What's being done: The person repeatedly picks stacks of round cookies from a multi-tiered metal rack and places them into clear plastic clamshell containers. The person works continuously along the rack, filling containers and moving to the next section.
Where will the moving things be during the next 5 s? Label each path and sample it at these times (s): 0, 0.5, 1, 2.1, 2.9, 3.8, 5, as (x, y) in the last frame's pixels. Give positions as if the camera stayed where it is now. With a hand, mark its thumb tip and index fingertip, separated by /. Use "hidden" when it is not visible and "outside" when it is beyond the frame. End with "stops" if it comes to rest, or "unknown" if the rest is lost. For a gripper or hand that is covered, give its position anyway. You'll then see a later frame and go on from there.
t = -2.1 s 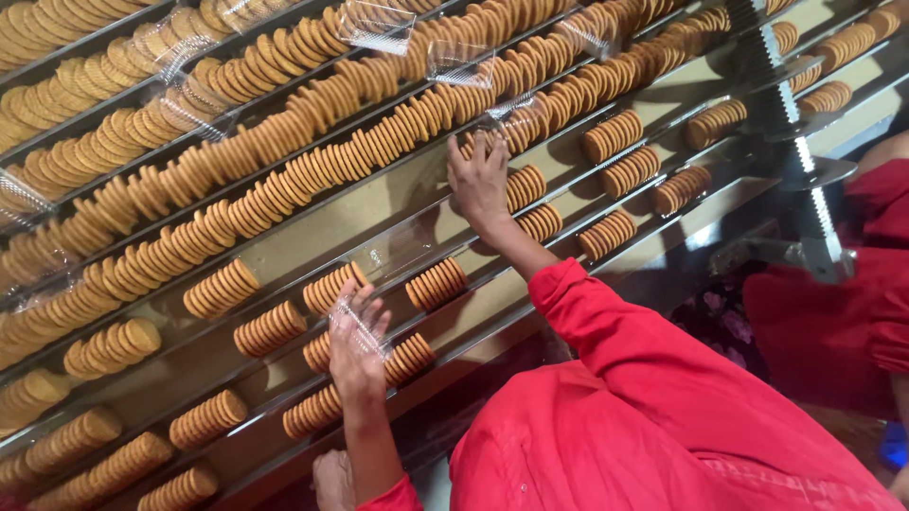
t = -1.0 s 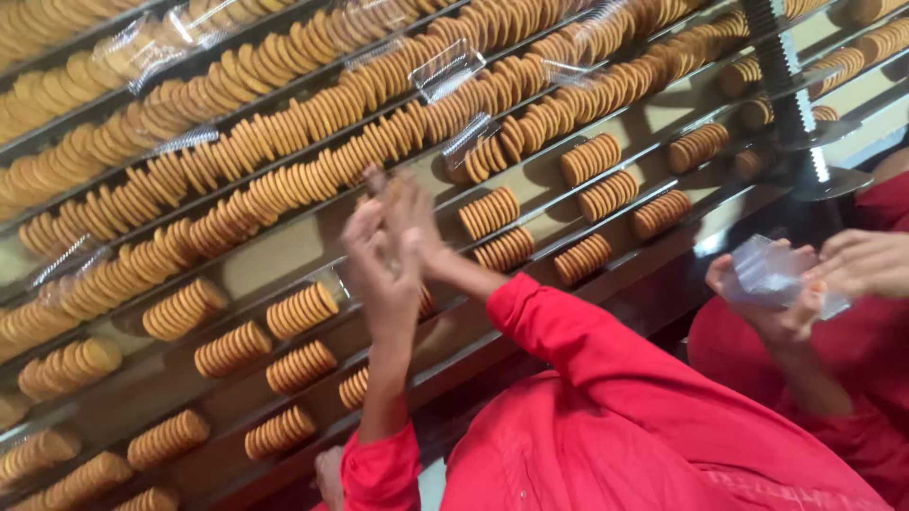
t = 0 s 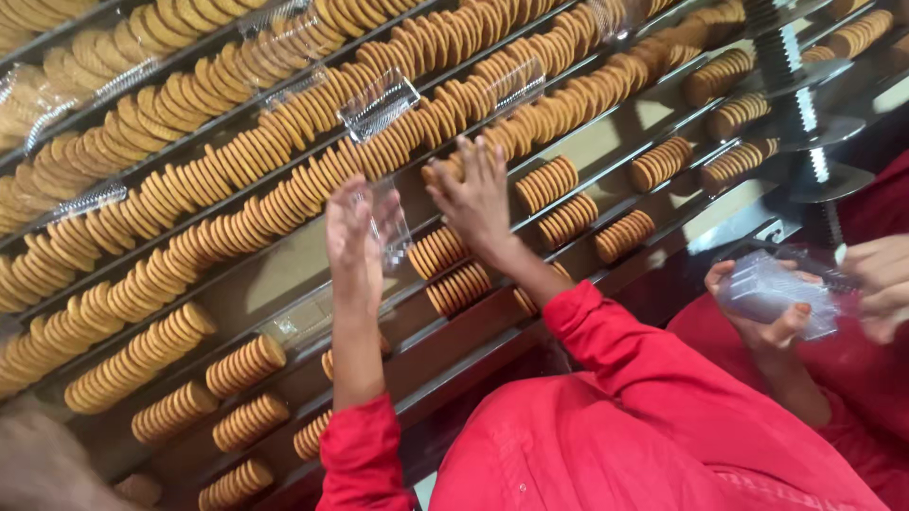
stack of round cookies: (452, 170) (479, 149) (458, 292) hidden hidden hidden hidden
clear plastic cookie tray: (386, 227) (379, 312) (444, 298) hidden hidden hidden hidden
stack of round cookies: hidden hidden hidden (514, 131) (496, 236) hidden hidden
clear plastic cookie tray: hidden hidden hidden (462, 289) (477, 250) hidden hidden
stack of round cookies: hidden hidden hidden hidden hidden (558, 113) (616, 143)
clear plastic cookie tray: hidden hidden hidden hidden hidden outside (535, 176)
left hand: (362, 211)/(356, 183) (331, 302)/(369, 276) (417, 252)/(447, 237) (429, 273)/(452, 252) (457, 221)/(472, 210) outside (534, 166)/(528, 146)
right hand: (432, 184)/(436, 154) (459, 168)/(462, 136) (457, 330)/(426, 302) (496, 151)/(503, 117) (511, 263)/(485, 206) (527, 140)/(529, 112) (614, 191)/(611, 155)

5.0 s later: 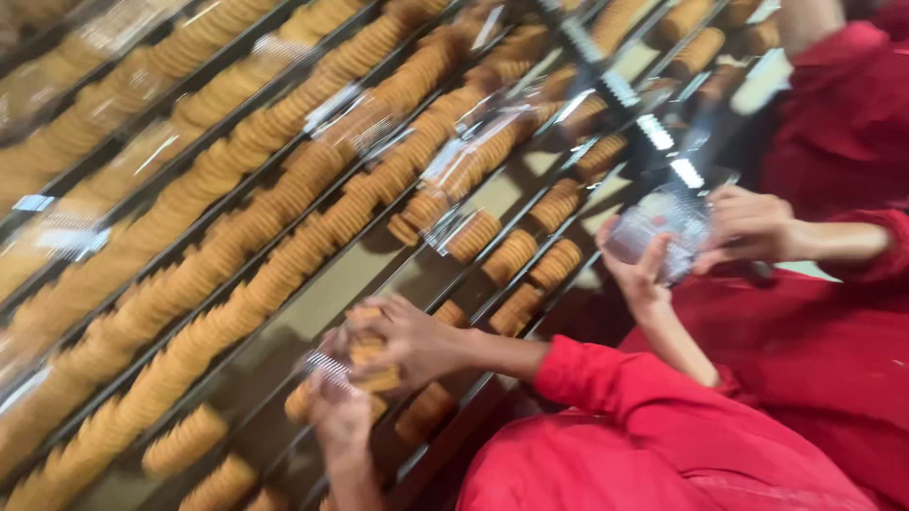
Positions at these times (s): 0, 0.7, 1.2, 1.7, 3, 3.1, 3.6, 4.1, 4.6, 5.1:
stack of round cookies: (369, 348) (303, 274) hidden hidden hidden hidden hidden hidden hidden hidden
clear plastic cookie tray: (331, 375) (303, 278) hidden hidden hidden hidden hidden hidden hidden hidden
stack of round cookies: hidden hidden hidden hidden (536, 66) (528, 77) (545, 60) (715, 78) outside outside
clear plastic cookie tray: hidden hidden hidden hidden (630, 173) (642, 157) (623, 163) (704, 96) outside outside
left hand: (320, 374)/(326, 344) (377, 177)/(359, 157) (464, 140)/(446, 116) (437, 171)/(473, 128) (427, 285)/(449, 250) (434, 270)/(454, 239) (436, 263)/(442, 231) (475, 224)/(509, 200) (566, 207)/(568, 184) (546, 264)/(548, 254)
right hand: (385, 383)/(355, 370) (338, 258)/(331, 211) (403, 245)/(393, 207) (413, 227)/(398, 193) (485, 125)/(485, 84) (476, 131)/(472, 93) (479, 147)/(471, 104) (565, 241)/(521, 185) (538, 99)/(555, 28) outside

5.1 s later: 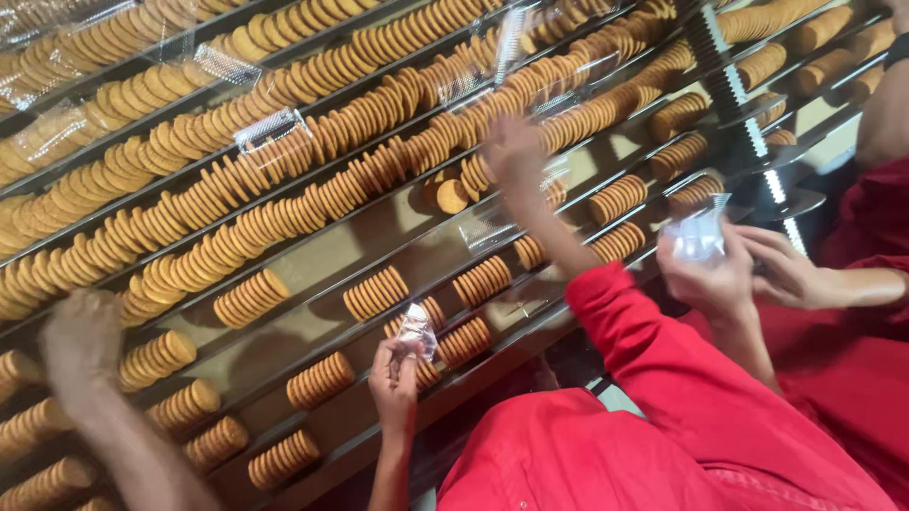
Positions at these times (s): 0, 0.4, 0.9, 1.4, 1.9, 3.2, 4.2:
stack of round cookies: hidden (456, 182) (470, 169) (477, 173) (462, 244) (364, 240) hidden
clear plastic cookie tray: (416, 334) (403, 363) (512, 405) (457, 379) (440, 291) (362, 246) hidden
left hand: (409, 352)/(412, 345) (388, 360)/(389, 341) (527, 428)/(523, 387) (470, 380)/(459, 345) (413, 282)/(434, 258) (494, 269)/(479, 255) (412, 297)/(419, 275)
right hand: (486, 141)/(486, 133) (434, 193)/(439, 169) (447, 194)/(453, 159) (456, 188)/(458, 159) (458, 264)/(447, 224) (384, 273)/(378, 208) (502, 196)/(480, 187)

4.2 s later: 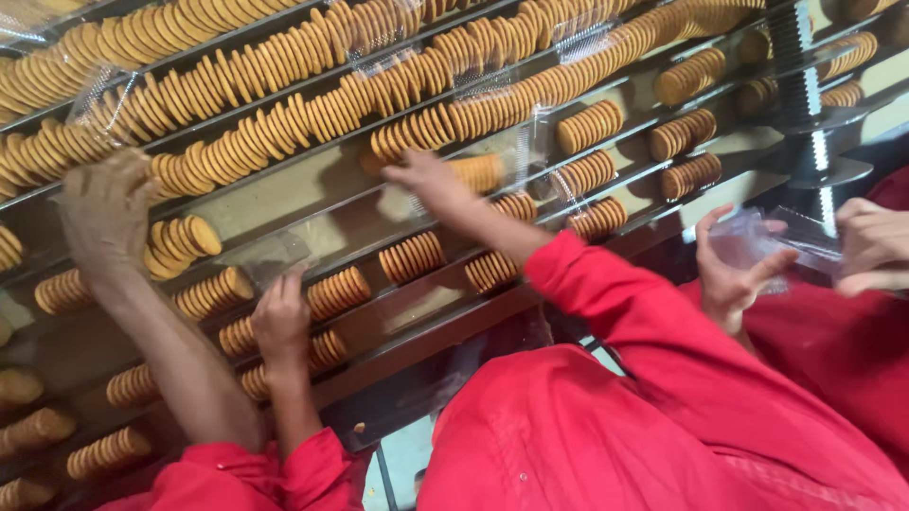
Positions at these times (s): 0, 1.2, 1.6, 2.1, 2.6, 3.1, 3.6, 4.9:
long row of round cookies: hidden hidden hidden hidden hidden (421, 137) (421, 137) (409, 205)
left hand: (291, 287)/(301, 265) (303, 264)/(298, 254) (337, 260)/(339, 238) (389, 198)/(361, 184) (379, 242)/(386, 231) (342, 242)/(344, 235) (354, 183)/(325, 172) (395, 240)/(366, 200)
right hand: (410, 184)/(385, 172) (495, 257)/(477, 243) (478, 183)/(462, 168) (518, 129)/(521, 110) (447, 182)/(449, 171) (530, 107)/(536, 91) (515, 107)/(535, 72) (456, 215)/(444, 165)

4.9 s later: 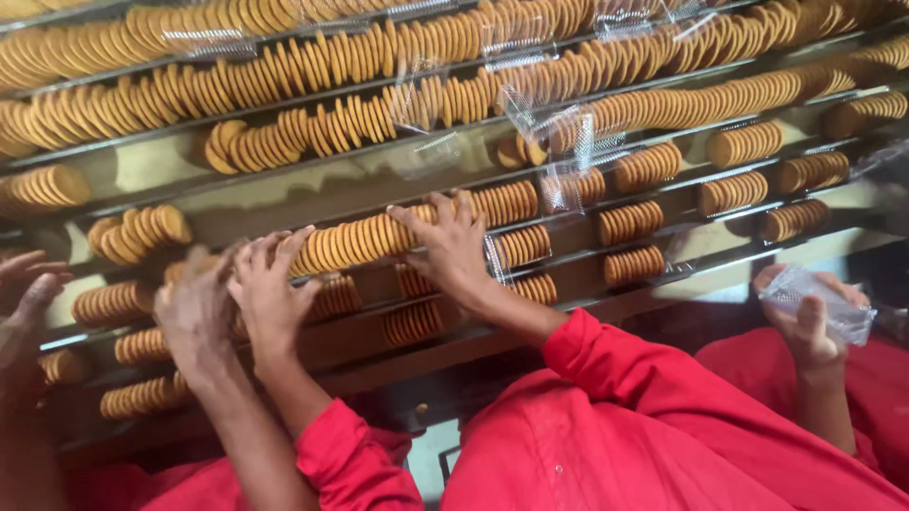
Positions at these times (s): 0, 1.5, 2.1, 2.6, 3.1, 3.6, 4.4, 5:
clear plastic cookie tray: hidden (433, 153) (652, 406) (509, 344) (481, 327) (548, 229) hidden hidden
stack of round cookies: hidden hidden hidden hidden (666, 94) (614, 167) hidden hidden
left hand: (332, 274)/(306, 231) (436, 197)/(433, 189) (684, 431)/(666, 372) (521, 351)/(519, 318) (465, 289)/(482, 263) (534, 209)/(554, 197) (514, 171)/(507, 139) (504, 219)/(500, 211)
right hand: (401, 259)/(394, 209) (644, 24)/(671, 8) (469, 147)/(472, 129) (491, 144)/(503, 120) (622, 106)/(648, 73) (594, 184)/(615, 138) (556, 148)/(574, 107) (643, 106)/(659, 79)

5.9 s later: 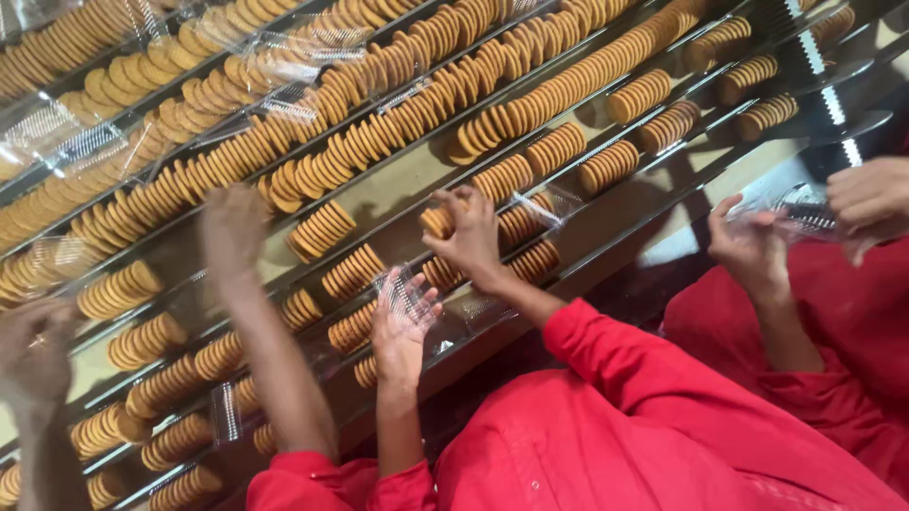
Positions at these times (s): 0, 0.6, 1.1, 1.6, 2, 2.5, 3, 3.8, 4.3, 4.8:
clear plastic cookie tray: (408, 295) (416, 309) (419, 294) (449, 263) (463, 289) hidden hidden hidden hidden hidden
stack of round cookies: hidden hidden (503, 120) (480, 138) (493, 264) hidden hidden hidden hidden hidden
clear plastic cookie tray: hidden hidden hidden hidden hidden hidden (497, 311) (609, 183) (647, 147) hidden
stack of round cookies: hidden hidden hidden hidden hidden hidden (530, 105) (607, 55) (698, 109) hidden
left hand: (379, 300)/(397, 270) (389, 303)/(399, 276) (398, 289)/(407, 263) (425, 261)/(424, 233) (312, 174)/(325, 153) (469, 335)/(466, 309) (516, 317)/(487, 293) (589, 177)/(574, 159) (647, 148)/(656, 135) (648, 212)/(647, 199)
right hand: (428, 237)/(438, 194) (430, 224)/(421, 193) (468, 131)/(476, 107) (460, 167)/(462, 130) (497, 295)/(466, 264) (453, 161)/(464, 134) (498, 114)/(509, 87) (585, 72)/(583, 59) (694, 130)/(677, 92) (629, 64)/(639, 35)

